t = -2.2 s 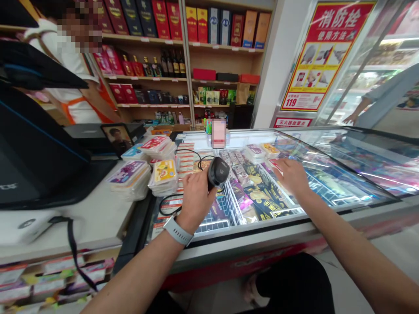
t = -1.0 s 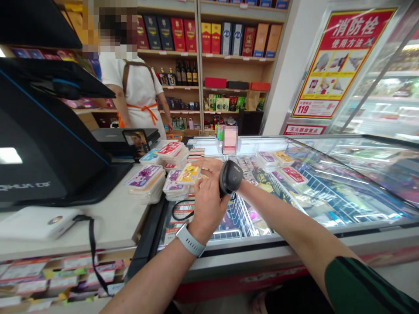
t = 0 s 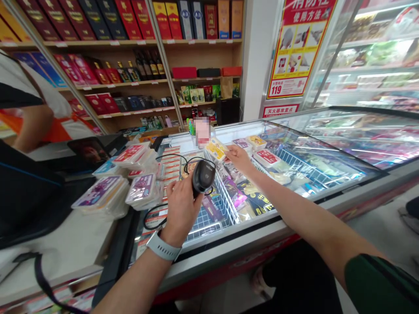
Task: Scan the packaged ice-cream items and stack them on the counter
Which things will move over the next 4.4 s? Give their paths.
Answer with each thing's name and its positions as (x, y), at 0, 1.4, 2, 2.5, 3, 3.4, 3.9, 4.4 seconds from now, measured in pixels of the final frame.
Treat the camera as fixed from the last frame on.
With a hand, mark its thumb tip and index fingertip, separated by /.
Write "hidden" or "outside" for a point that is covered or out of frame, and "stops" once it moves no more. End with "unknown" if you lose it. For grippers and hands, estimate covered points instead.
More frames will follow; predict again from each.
yellow-label ice-cream box: (216, 151) (240, 130) (253, 138) stops
purple-label ice-cream box: (141, 188) (141, 188) (141, 188) (141, 188) (141, 188) (163, 176) (214, 149) (212, 146)
right hand: (223, 152)/(223, 151) (246, 137)/(245, 133) (256, 144)/(256, 141) (201, 166)/(192, 158) (157, 177)/(153, 173) (174, 171)/(167, 170) (221, 149)/(220, 147) (221, 148)/(219, 145)

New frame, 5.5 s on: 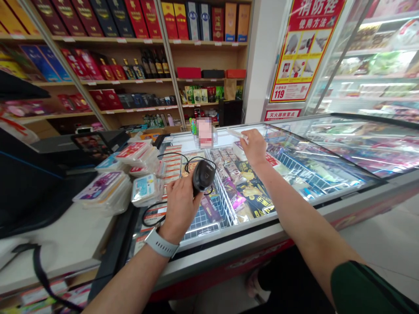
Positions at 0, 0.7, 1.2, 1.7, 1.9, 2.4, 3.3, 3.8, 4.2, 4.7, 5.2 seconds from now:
purple-label ice-cream box: (237, 134) (239, 146) (241, 143) stops
blue-label ice-cream box: (144, 188) (144, 188) (144, 188) (158, 181) (169, 173) (218, 156) (220, 153) (215, 152) (215, 151) (218, 148) (278, 157)
right hand: (242, 139)/(240, 135) (233, 147)/(232, 142) unknown

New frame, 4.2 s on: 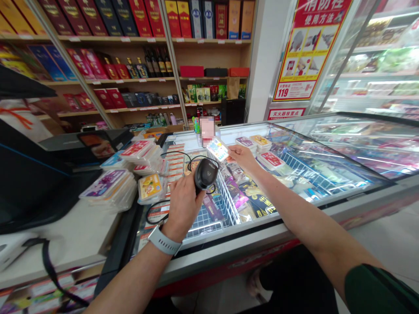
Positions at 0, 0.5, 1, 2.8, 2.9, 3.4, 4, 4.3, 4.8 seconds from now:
blue-label ice-cream box: (218, 150) (221, 147) (282, 157) (273, 157) stops
yellow-label ice-cream box: (150, 187) (150, 187) (150, 187) (170, 178) (178, 171) (224, 154) (221, 152) (217, 151) (216, 151)
right hand: (225, 151)/(225, 151) (228, 148)/(227, 148) (283, 156)/(282, 152) (181, 172)/(182, 168) (186, 171)/(187, 169) (230, 155)/(231, 152) (229, 153)/(230, 151) (227, 154)/(229, 151) (226, 154)/(227, 151)

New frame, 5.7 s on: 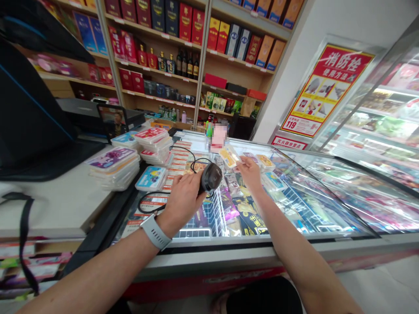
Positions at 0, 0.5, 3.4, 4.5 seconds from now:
yellow-label ice-cream box: (228, 158) (279, 174) (275, 178) (275, 178)
blue-label ice-cream box: (151, 178) (151, 178) hidden (225, 161)
right hand: (238, 162)/(238, 159) (284, 178)/(285, 173) (203, 163)/(202, 160) (232, 164)/(231, 166)

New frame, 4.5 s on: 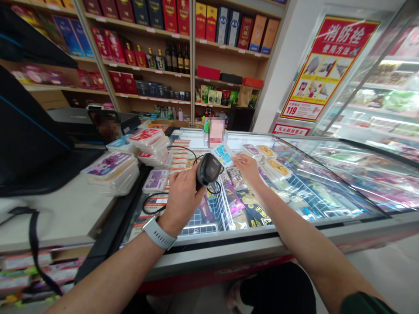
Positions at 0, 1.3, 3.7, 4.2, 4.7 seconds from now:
blue-label ice-cream box: (223, 155) (222, 157) (280, 165) stops
purple-label ice-cream box: (156, 180) (156, 180) (156, 180) (172, 174) (186, 168)

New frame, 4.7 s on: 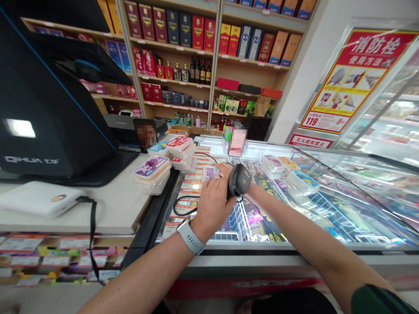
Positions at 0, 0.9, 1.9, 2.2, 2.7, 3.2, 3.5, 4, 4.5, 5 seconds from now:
purple-label ice-cream box: (211, 174) (255, 173) (257, 168) (256, 167) (256, 164) (255, 165) (255, 165) (274, 168) (289, 189) (282, 187)
right hand: (215, 175)/(212, 167) (262, 177)/(257, 160) (266, 171)/(264, 165) (265, 170)/(263, 164) (266, 169)/(263, 161) (265, 169)/(262, 162) (265, 169)/(263, 162) (282, 173)/(280, 166) (293, 192)/(288, 185) (281, 192)/(278, 187)

